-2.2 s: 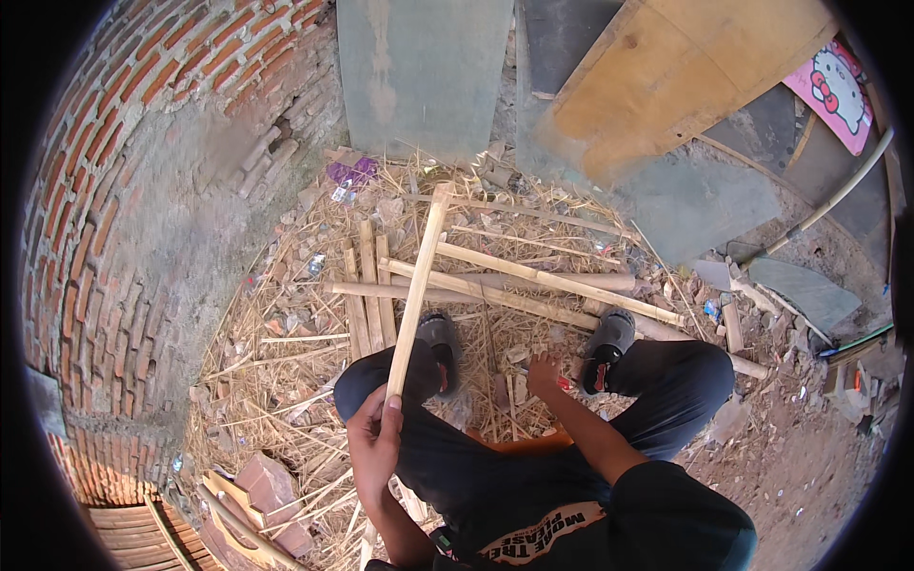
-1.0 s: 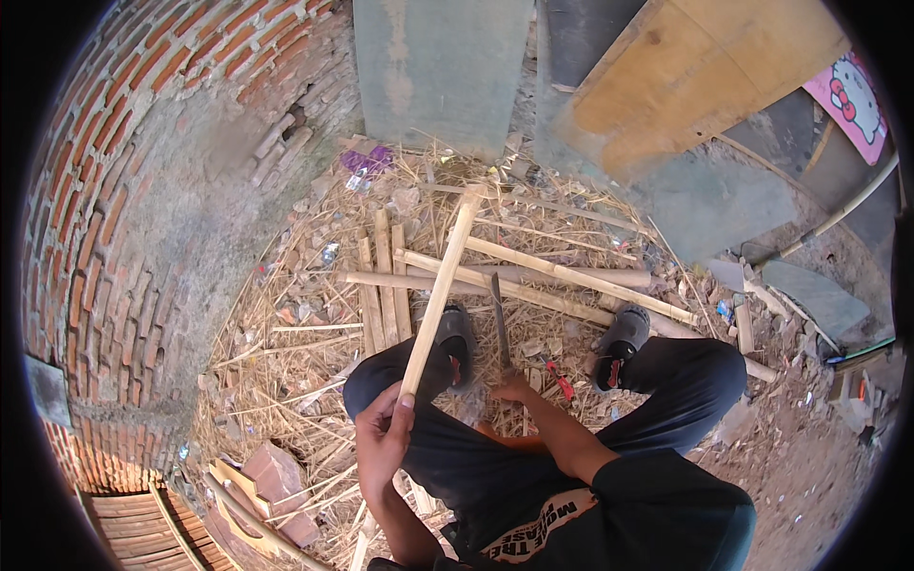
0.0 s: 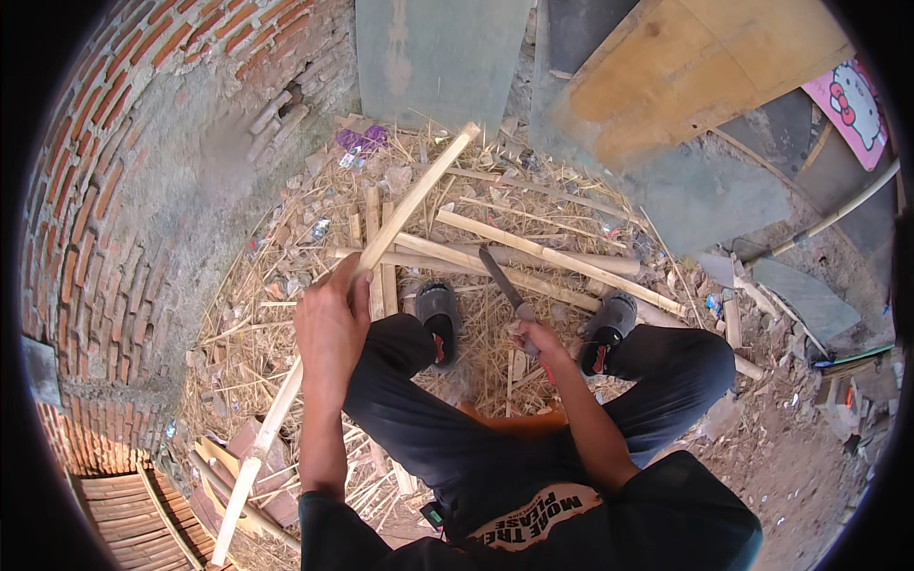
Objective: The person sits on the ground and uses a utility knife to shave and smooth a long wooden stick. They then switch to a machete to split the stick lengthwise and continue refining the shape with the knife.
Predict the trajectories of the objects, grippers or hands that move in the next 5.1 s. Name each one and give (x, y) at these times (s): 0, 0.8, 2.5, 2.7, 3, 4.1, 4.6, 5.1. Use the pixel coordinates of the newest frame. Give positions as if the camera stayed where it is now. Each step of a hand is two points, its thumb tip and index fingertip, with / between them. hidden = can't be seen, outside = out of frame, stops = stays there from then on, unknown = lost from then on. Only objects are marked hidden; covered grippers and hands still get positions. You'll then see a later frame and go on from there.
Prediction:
long pale bamboo strip: (337, 300) (342, 264) (401, 160) (426, 188) (419, 205) (352, 170) (372, 163) (373, 161)
machete with grey handle: (508, 291) (615, 204) (582, 261) (566, 258) (555, 269) (544, 276) (536, 280) (518, 273)
left hand: (363, 274)/(355, 261) (441, 267)/(449, 252) (437, 171)/(449, 219) (457, 205)/(470, 246) (451, 221)/(460, 255) (380, 155)/(389, 196) (407, 159)/(409, 199) (416, 159)/(414, 197)
right hand: (517, 324)/(515, 325) (591, 263)/(598, 255) (577, 296)/(568, 299) (564, 304)/(557, 301) (549, 318)/(546, 310) (547, 321)/(541, 328) (543, 324)/(539, 334) (527, 318)/(521, 326)

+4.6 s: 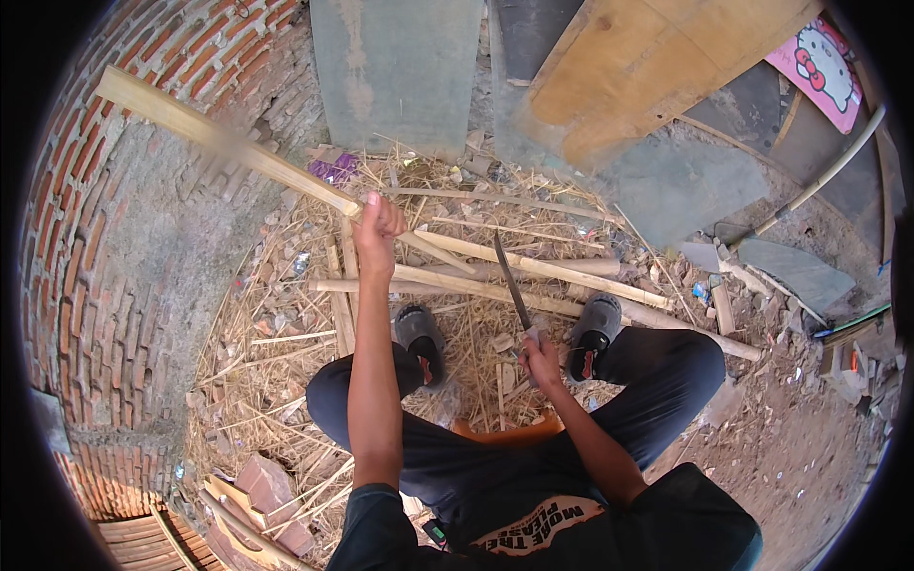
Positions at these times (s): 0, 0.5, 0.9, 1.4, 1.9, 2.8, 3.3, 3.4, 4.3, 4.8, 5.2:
long pale bamboo strip: (334, 198) (335, 196) (313, 220) (309, 231) (314, 233) (329, 227) (322, 231) (321, 231) (299, 262) (296, 264) (293, 270)
machete with grey handle: (516, 293) (498, 287) (490, 269) (491, 280) (500, 276) (506, 293) (503, 299) (502, 297) (490, 321) (494, 321) (485, 322)
left hand: (366, 191)/(374, 229) (375, 190)/(378, 227) (353, 209)/(355, 242) (366, 219)/(349, 248) (372, 221)/(355, 251) (391, 226)/(375, 254) (384, 225)/(368, 255) (385, 225)/(368, 256) (361, 244)/(347, 274) (348, 246)/(334, 274) (346, 254)/(334, 279)
right hand: (526, 336)/(523, 346) (510, 330)/(506, 339) (495, 323)/(499, 326) (499, 331)/(501, 336) (508, 324)/(506, 332) (515, 332)/(517, 345) (511, 338)/(514, 348) (509, 339)/(513, 348) (500, 357)/(505, 364) (498, 361)/(502, 372) (489, 352)/(499, 361)

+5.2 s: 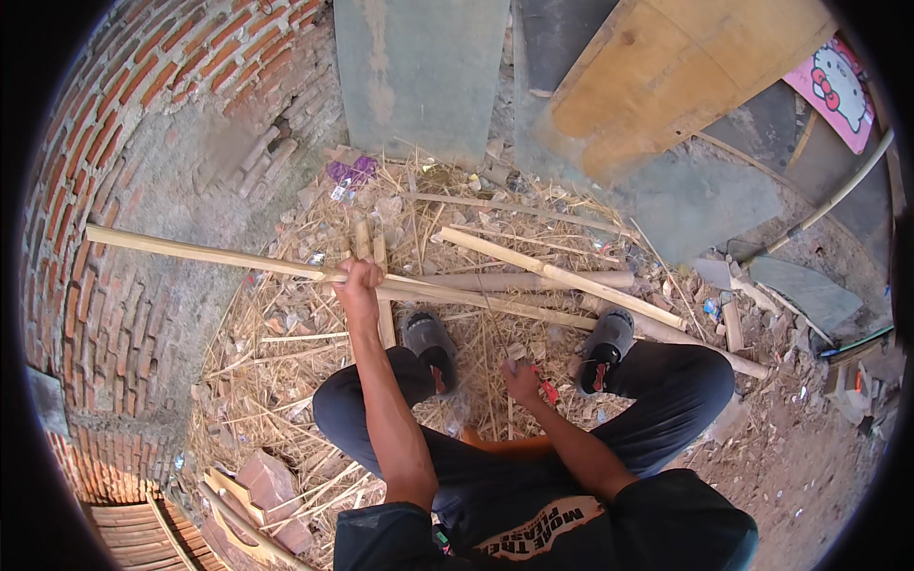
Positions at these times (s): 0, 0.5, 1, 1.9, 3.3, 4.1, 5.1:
long pale bamboo strip: (311, 271) (301, 312) (302, 317) (306, 309) (305, 305) (320, 256) (319, 283)
machete with grey handle: (498, 331) (503, 298) (497, 291) (503, 339) (516, 281) (514, 310) (514, 285)
left hand: (366, 258)/(353, 283) (350, 290)/(336, 315) (352, 296)/(339, 320) (365, 291)/(348, 314) (359, 289)/(343, 310) (363, 255)/(375, 256) (350, 262)/(371, 293)

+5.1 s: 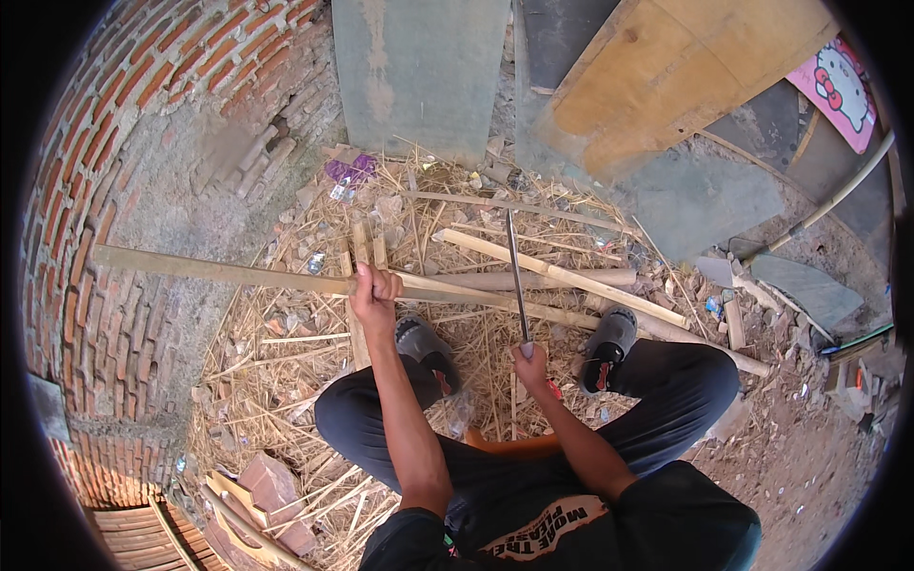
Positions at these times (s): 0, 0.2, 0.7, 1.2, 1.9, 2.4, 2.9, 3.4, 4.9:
long pale bamboo strip: (320, 284) (320, 284) (318, 291) (316, 294) (321, 319) (390, 325) (391, 321) (373, 353) (430, 346)
machete with grey handle: (517, 283) (517, 322) (518, 331) (530, 347) (520, 283) (620, 224) (638, 223) (625, 207) (669, 183)
left hand: (351, 263)/(373, 294) (357, 263)/(374, 296) (356, 269)/(369, 300) (350, 271)/(365, 301) (237, 311)/(274, 335) (227, 366)/(253, 388) (239, 370)/(257, 377) (220, 404)/(236, 388) (417, 369)/(406, 362)
right hand: (512, 349)/(517, 359) (519, 368)/(525, 373) (521, 372)/(528, 379) (529, 379)/(535, 386) (519, 351)/(521, 351) (578, 270)/(569, 275) (595, 259)/(591, 271) (626, 281)/(618, 293) (618, 245)/(627, 252)

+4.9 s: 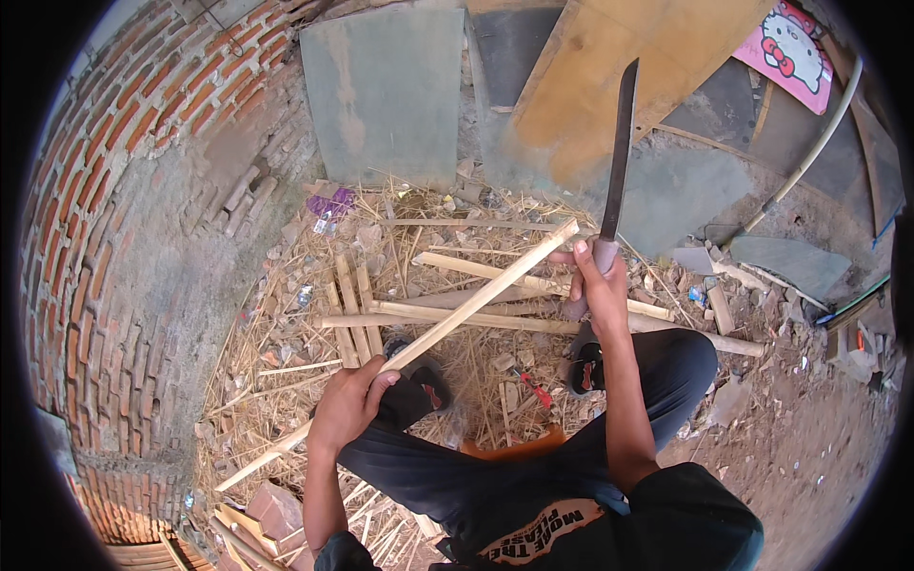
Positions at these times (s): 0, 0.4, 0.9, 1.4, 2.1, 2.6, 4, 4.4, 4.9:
long pale bamboo strip: (407, 355) (441, 399) (426, 404) (412, 401) (423, 402) (405, 402) (428, 397) (328, 385) (191, 301)
machete with grey handle: (617, 178) (458, 305) (486, 231) (519, 213) (467, 226) (581, 173) (442, 252) (498, 219) (564, 221)
left hand: (396, 378)/(387, 373) (433, 420)/(430, 408) (420, 426)/(414, 421) (406, 426)/(403, 429) (422, 421)/(417, 428) (394, 428)/(405, 442) (420, 421)/(423, 445) (318, 407)/(329, 432) (92, 400)/(114, 378)
right hand: (574, 243)/(585, 249) (546, 336)/(551, 325) (546, 294)/(547, 279) (554, 281)/(560, 279) (528, 288)/(527, 279) (569, 258)/(574, 266) (520, 281)/(525, 277) (521, 296)/(532, 304) (539, 301)/(536, 316)

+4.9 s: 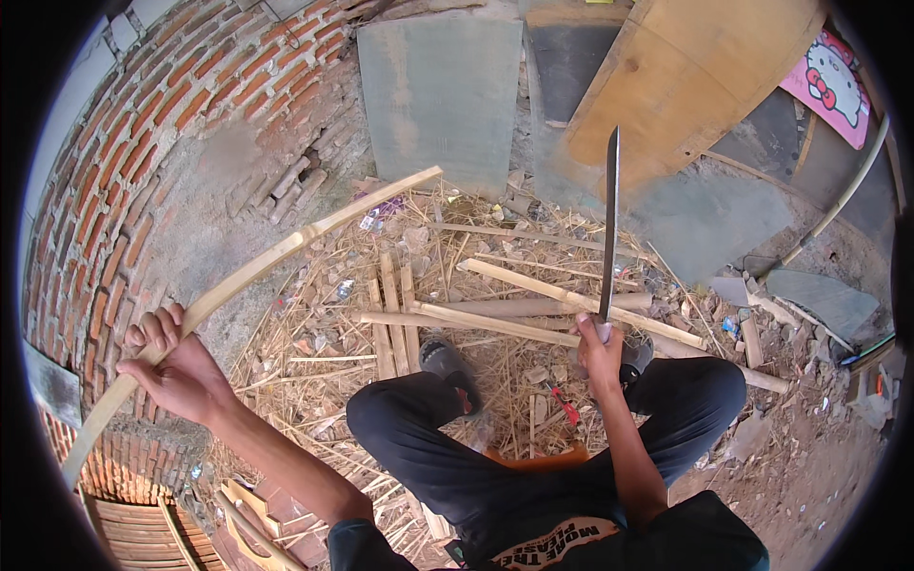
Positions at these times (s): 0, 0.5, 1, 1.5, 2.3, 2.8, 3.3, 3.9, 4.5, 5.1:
long pale bamboo strip: (236, 283) (420, 322) (449, 337) (507, 343) (499, 353) (509, 357) (506, 350) (457, 350) (375, 371) (345, 331)
machete with grey handle: (610, 240) (629, 224) (652, 237) (653, 222) (479, 308) (464, 336) (496, 286) (508, 252) (483, 314) (441, 323)
left hand: (117, 367)/(143, 349) (261, 367)/(300, 377) (314, 349)/(355, 347) (447, 429)/(423, 406) (464, 435)/(447, 439) (476, 430)/(458, 434) (469, 427)/(453, 433) (384, 439)/(376, 422) (362, 380)/(364, 379) (372, 350)/(378, 350)
right hand: (579, 317)/(575, 332) (567, 297)/(556, 288) (581, 283)/(586, 303) (595, 260)/(596, 284) (564, 351)/(560, 333) (557, 354)/(556, 335) (567, 335)/(570, 318) (537, 329)/(545, 335) (491, 377)/(500, 383) (455, 386)/(464, 393)

